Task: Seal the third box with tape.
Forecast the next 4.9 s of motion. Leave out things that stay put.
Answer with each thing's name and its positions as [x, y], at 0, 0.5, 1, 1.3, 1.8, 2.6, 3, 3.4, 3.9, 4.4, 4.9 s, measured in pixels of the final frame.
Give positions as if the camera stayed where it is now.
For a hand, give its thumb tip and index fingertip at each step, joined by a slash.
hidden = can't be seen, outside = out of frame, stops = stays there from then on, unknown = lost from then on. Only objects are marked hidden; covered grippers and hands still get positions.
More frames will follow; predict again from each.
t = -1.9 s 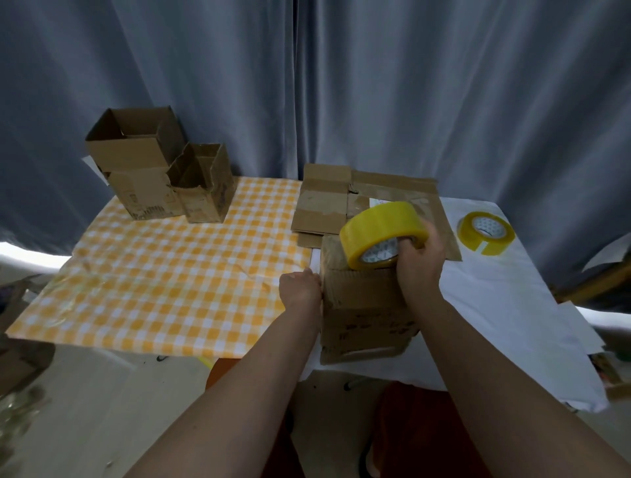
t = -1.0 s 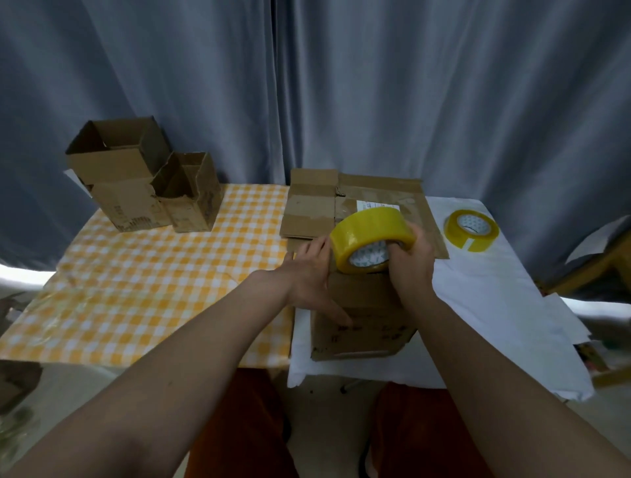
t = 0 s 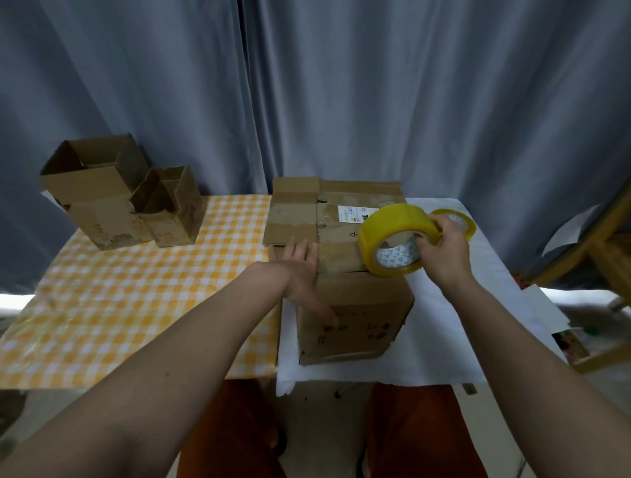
small brown cardboard box: [350, 304] [356, 303] [352, 304] [346, 304] [343, 305] [315, 284] [319, 271] stops
yellow packing tape roll: [396, 240] [398, 241] [403, 241] [416, 247] [414, 263] [366, 333] [340, 330] [342, 355] [344, 358] stops
small white box cutter: hidden hidden hidden hidden [400, 299] [400, 299] [400, 299] [400, 299] [400, 299] [401, 296] [383, 292]
left hand: [334, 322]/[315, 240] [364, 315]/[350, 242] [356, 321]/[338, 243] [349, 326]/[329, 246] [346, 331]/[327, 251] [319, 303]/[293, 271] [301, 305]/[307, 266] [333, 292]/[308, 264] [330, 308]/[293, 301] [332, 316]/[309, 317] [334, 318]/[316, 316]
right hand: [418, 238]/[421, 220] [418, 242]/[421, 218] [432, 233]/[430, 205] [444, 239]/[438, 209] [440, 258]/[433, 228] [364, 333]/[373, 318] [337, 326]/[343, 322] [336, 328]/[334, 335] [341, 323]/[336, 341] [400, 295]/[415, 303] [383, 292]/[379, 283]

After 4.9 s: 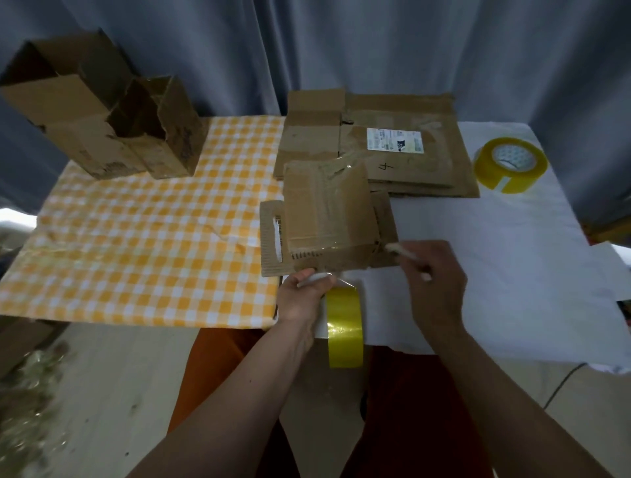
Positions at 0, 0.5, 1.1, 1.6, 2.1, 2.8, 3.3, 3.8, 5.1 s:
yellow packing tape roll: [344, 326] [346, 329] [343, 323] [342, 322] [349, 319] [376, 318] [375, 316] [378, 315] [380, 317]
small white box cutter: [402, 252] [340, 275] [403, 288] hidden hidden hidden hidden hidden hidden
left hand: [337, 277]/[317, 272] [337, 279]/[316, 274] [329, 280]/[304, 265] [325, 282]/[305, 266] [346, 295]/[342, 274] [371, 303]/[349, 262] [368, 304]/[357, 274] [375, 298]/[373, 274] [375, 290]/[379, 294]
right hand: [403, 252]/[399, 240] [350, 282]/[346, 278] [405, 280]/[416, 269] [333, 249]/[327, 206] [360, 298]/[360, 295] [379, 291]/[399, 255] [378, 278]/[376, 280] [385, 277]/[378, 279] [385, 290]/[386, 288]

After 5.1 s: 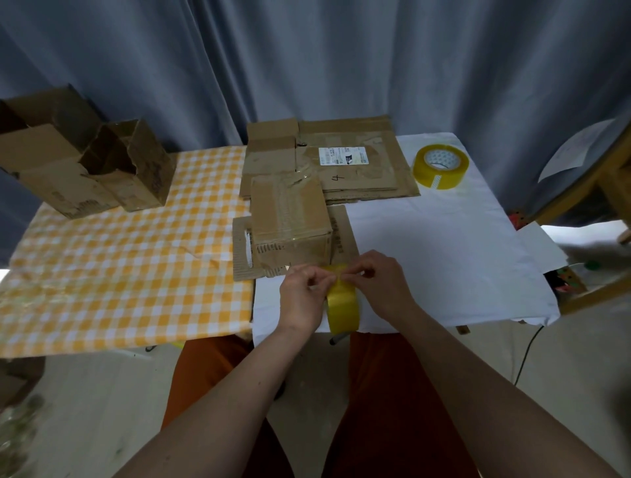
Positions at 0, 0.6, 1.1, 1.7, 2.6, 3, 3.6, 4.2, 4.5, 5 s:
small brown cardboard box: [291, 223] [291, 223] [293, 220] [287, 252] [286, 245] [288, 244] [295, 247] [296, 247] [296, 247] [289, 246]
yellow packing tape roll: [342, 301] [413, 248] [434, 264] [430, 259] [430, 259] [430, 259] [430, 259] [430, 259] [430, 259] [429, 265]
left hand: [333, 276]/[337, 279] [348, 236]/[353, 237] [277, 246]/[273, 217] [267, 291]/[263, 252] [302, 278]/[246, 227] [306, 276]/[252, 225] [305, 281]/[249, 228] [305, 279]/[251, 227] [299, 281]/[251, 227] [330, 311]/[312, 248]
right hand: [341, 274]/[342, 273] [391, 267]/[402, 247] [392, 263]/[401, 241] [291, 277]/[305, 245] [279, 248]/[279, 225] [277, 218]/[277, 193] [273, 198]/[277, 199] [292, 186]/[310, 197] [323, 204]/[329, 194] [423, 293]/[427, 271]

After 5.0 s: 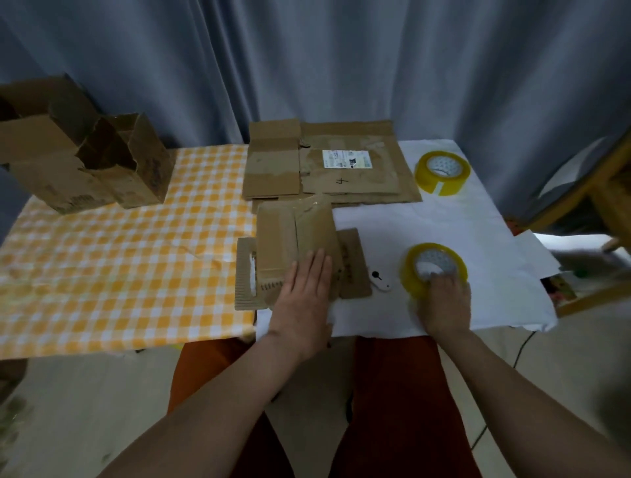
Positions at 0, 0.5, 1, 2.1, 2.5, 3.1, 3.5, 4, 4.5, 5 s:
small brown cardboard box: [298, 249] [299, 253] [299, 253] [299, 253] [299, 253] [299, 253] [298, 250] [312, 239] [316, 231] [313, 231]
yellow packing tape roll: [434, 271] [381, 241] [334, 250] [378, 254] [390, 268] [383, 269] [369, 275] [326, 303] [302, 301] [301, 314]
left hand: [338, 316]/[323, 253] [367, 269]/[333, 203] [291, 238]/[291, 242] [257, 266]/[259, 282] [244, 273]/[246, 293] [251, 273]/[256, 291] [245, 272]/[251, 278] [269, 225]/[264, 220] [294, 260]/[281, 202] [292, 259]/[281, 198]
right hand: [428, 299]/[432, 277] [390, 272]/[388, 244] [342, 275]/[338, 244] [404, 258]/[404, 229] [419, 265]/[409, 238] [406, 264]/[397, 239] [381, 267]/[373, 239] [334, 290]/[341, 265] [298, 305]/[317, 282] [282, 305]/[308, 288]

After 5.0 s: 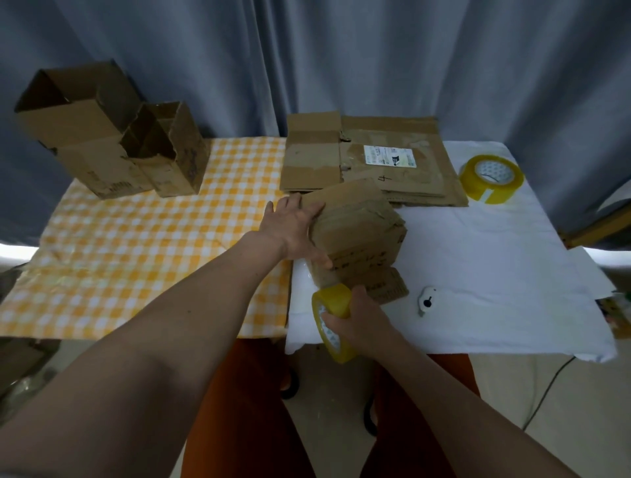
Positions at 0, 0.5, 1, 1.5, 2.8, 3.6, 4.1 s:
yellow packing tape roll: [336, 322] [339, 321] [336, 325] [336, 325] [336, 328] [324, 334] [355, 324]
small white box cutter: [427, 301] [427, 301] [424, 305] [349, 264] hidden [424, 275] [424, 275]
left hand: [332, 265]/[322, 199] [327, 264]/[301, 281] [331, 286]/[321, 288] [325, 286]/[323, 290] [331, 290]/[326, 290] [316, 298]/[313, 298] [350, 307]/[303, 255]
right hand: [319, 312]/[345, 295] [326, 307]/[345, 282] [427, 303]/[414, 287] [345, 264]/[340, 261] [315, 261]/[303, 230] [306, 287]/[317, 283] [361, 275]/[354, 290]

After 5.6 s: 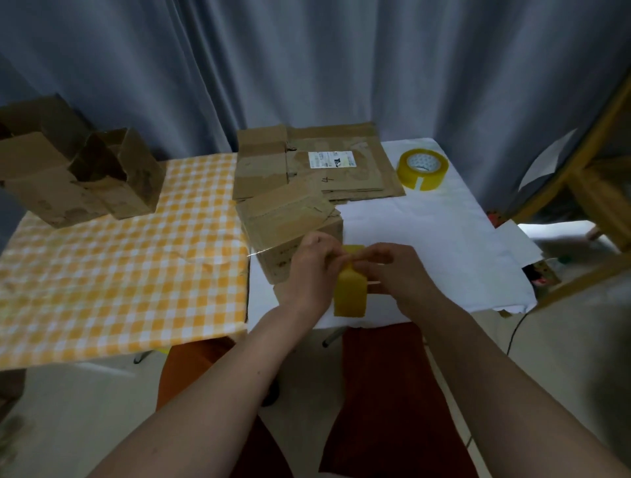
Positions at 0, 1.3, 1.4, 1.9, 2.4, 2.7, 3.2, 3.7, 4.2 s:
small brown cardboard box: [289, 229] [289, 245] [286, 243] [282, 240] [279, 240] [278, 238] [288, 241] [277, 242] [264, 250]
yellow packing tape roll: [350, 283] [419, 259] stops
left hand: [340, 257]/[342, 258] [254, 228]/[254, 244] [257, 227]/[252, 220] [246, 256]/[248, 231] [249, 281]/[245, 237] [232, 253]/[245, 242] [231, 244]/[244, 248] [241, 240]/[229, 241] [223, 218]/[186, 214]
right hand: [353, 264]/[352, 259] [301, 211]/[329, 199] [301, 213]/[324, 203] [275, 264]/[277, 239] [242, 262]/[266, 225] [252, 267]/[257, 225] [307, 213]/[326, 194] [318, 191]/[315, 195] [293, 261]/[341, 229]

